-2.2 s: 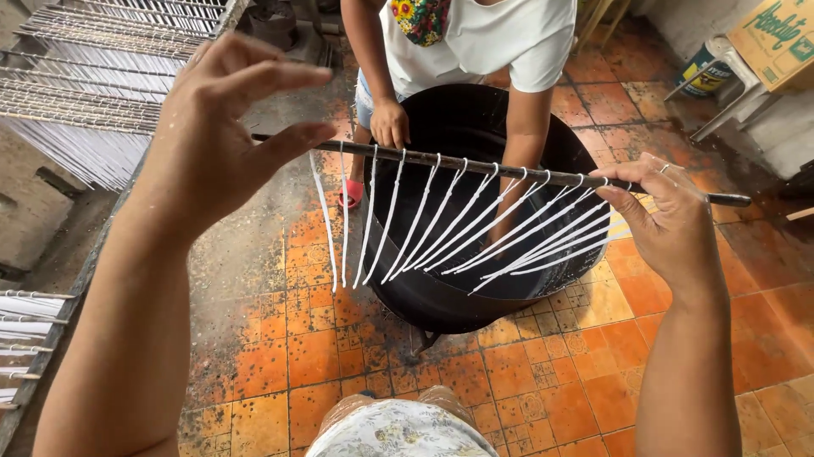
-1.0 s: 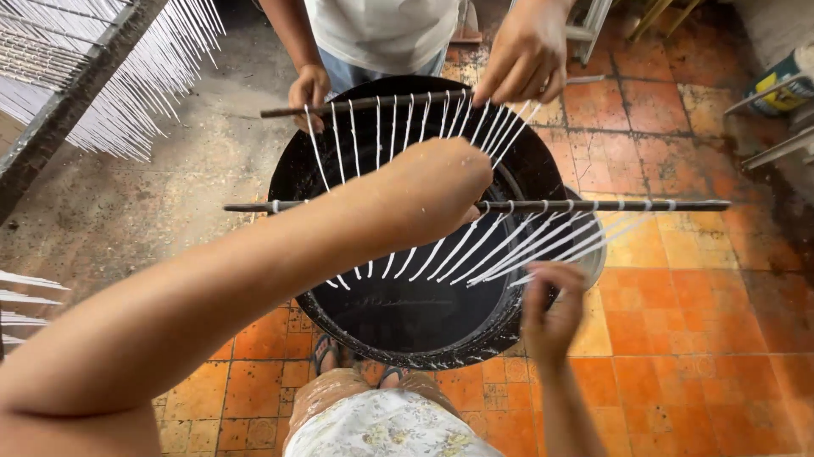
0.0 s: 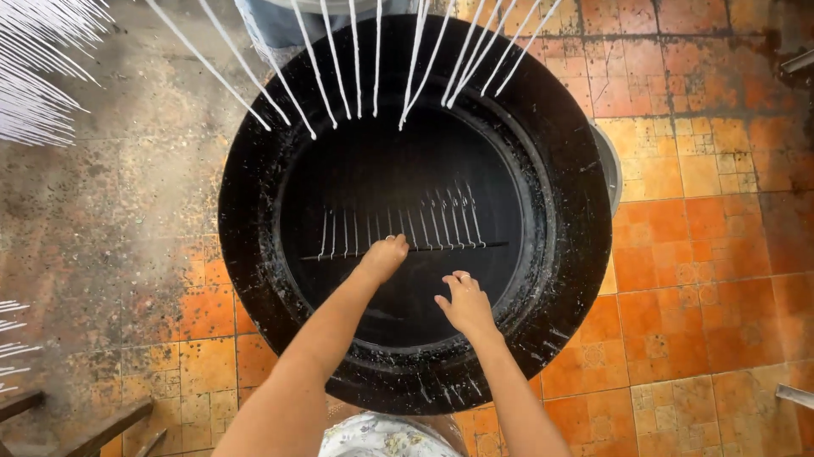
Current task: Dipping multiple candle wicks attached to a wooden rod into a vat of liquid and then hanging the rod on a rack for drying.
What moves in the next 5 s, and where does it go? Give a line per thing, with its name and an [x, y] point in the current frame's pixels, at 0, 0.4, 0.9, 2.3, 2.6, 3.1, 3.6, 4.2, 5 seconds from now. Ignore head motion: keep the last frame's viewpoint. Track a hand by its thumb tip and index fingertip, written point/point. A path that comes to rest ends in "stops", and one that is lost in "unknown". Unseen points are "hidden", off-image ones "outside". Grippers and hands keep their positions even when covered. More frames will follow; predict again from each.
wooden rod with white candle wicks: [404, 250] [407, 255] [417, 262] [460, 347] [467, 382] [464, 363] [479, 336] [443, 183] [405, 257]
left hand: [397, 249]/[399, 253] [397, 257]/[398, 260] [405, 261]/[405, 266] [442, 348]/[440, 331] [252, 378]/[253, 371] [239, 383]/[237, 345] [464, 345]/[464, 322] [437, 191]/[431, 179] [399, 260]/[398, 257]
right hand: [438, 298]/[445, 282] [434, 299]/[438, 285] [441, 293]/[445, 280] [522, 365]/[519, 347] [529, 368]/[521, 352] [540, 362]/[533, 349] [528, 361]/[519, 344] [490, 232]/[505, 195] [440, 324]/[437, 307]

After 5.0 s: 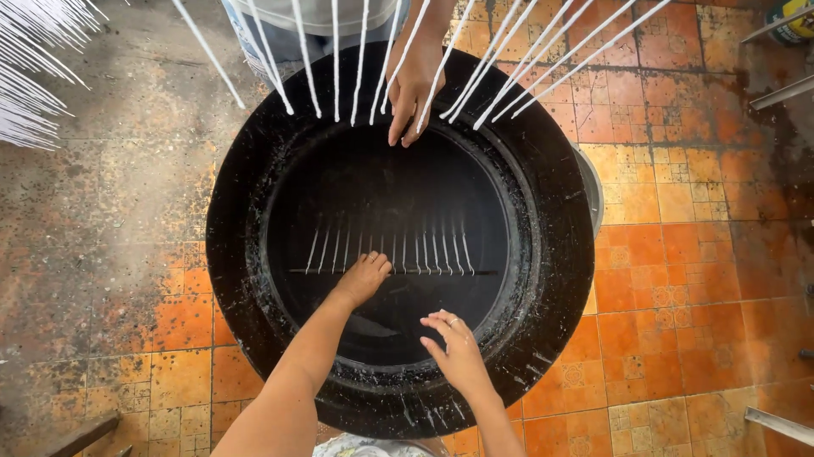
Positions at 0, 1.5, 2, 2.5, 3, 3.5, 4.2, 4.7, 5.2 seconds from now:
wooden rod with white candle wicks: [392, 270] [420, 232] [462, 291] [477, 341] [489, 366] [490, 383] [490, 369] [472, 334] [435, 205]
left hand: [385, 273]/[385, 270] [416, 240]/[408, 227] [465, 300]/[454, 287] [470, 349]/[465, 338] [488, 369]/[481, 356] [487, 390]/[482, 374] [484, 374]/[482, 360] [477, 342]/[461, 331] [431, 210]/[423, 203]
right hand: [425, 340]/[422, 323] [426, 360]/[423, 353] [511, 353]/[519, 334] [522, 353]/[541, 319] [526, 354]/[574, 367] [517, 331]/[616, 373] [514, 376]/[522, 370] [454, 406]/[458, 399] [458, 369]/[453, 350]

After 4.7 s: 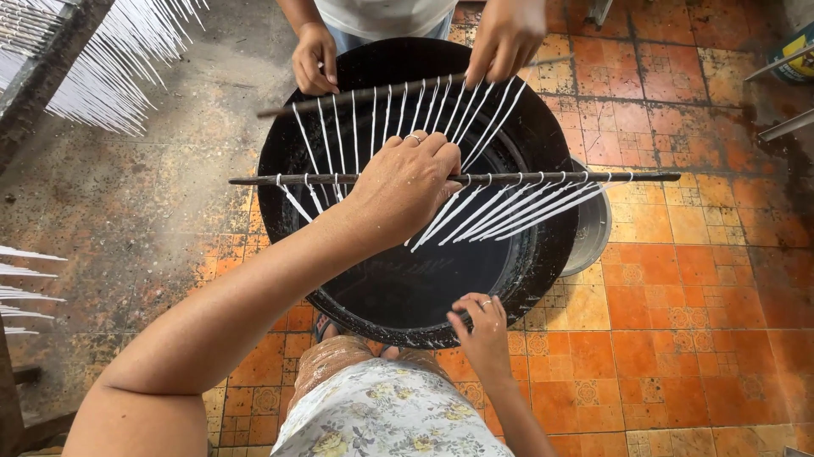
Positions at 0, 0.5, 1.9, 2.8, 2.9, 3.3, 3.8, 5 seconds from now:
wooden rod with white candle wicks: [455, 179] [438, 134] [410, 235] [416, 177] [420, 163] [447, 128] [461, 145] [439, 182]
left hand: [460, 187]/[448, 174] [435, 138]/[429, 132] [397, 235]/[401, 236] [410, 179]/[408, 175] [418, 166]/[413, 162] [440, 136]/[433, 126] [454, 153]/[451, 139] [354, 160]/[347, 158]
right hand: [451, 315]/[454, 309] [456, 290]/[453, 274] [438, 285]/[435, 258] [466, 274]/[460, 241] [485, 245]/[482, 212] [502, 142]/[501, 115] [505, 160]/[507, 142] [496, 190]/[495, 179]

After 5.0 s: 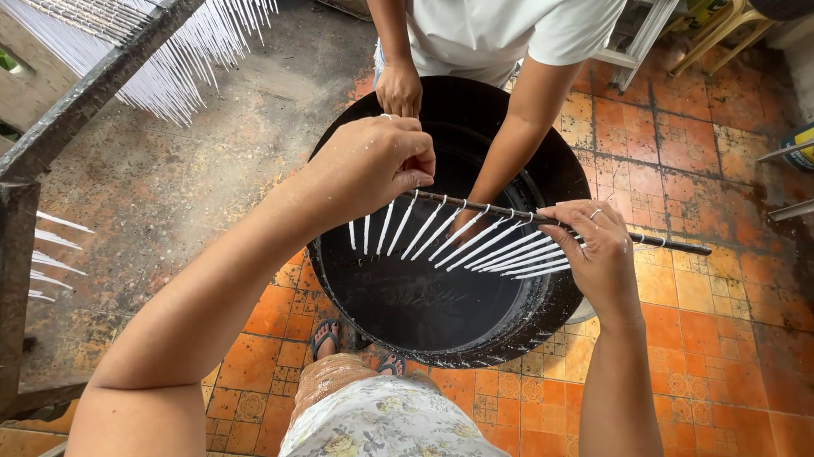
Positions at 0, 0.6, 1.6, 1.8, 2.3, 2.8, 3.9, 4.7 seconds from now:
wooden rod with white candle wicks: [493, 209] [510, 221] [464, 200] [447, 229] [432, 269] [436, 261] [501, 163] [503, 186]
left hand: [424, 180]/[419, 177] [482, 220]/[485, 210] [446, 198]/[448, 198] [432, 226]/[433, 228] [420, 262]/[419, 265] [418, 262]/[420, 259] [487, 163]/[484, 151] [450, 140]/[439, 138]
right hand: [542, 224]/[541, 214] [547, 230]/[545, 221] [488, 220]/[485, 205] [475, 251]/[476, 229] [486, 301]/[496, 283] [489, 296]/[495, 281] [521, 176]/[519, 161] [525, 198]/[522, 184]

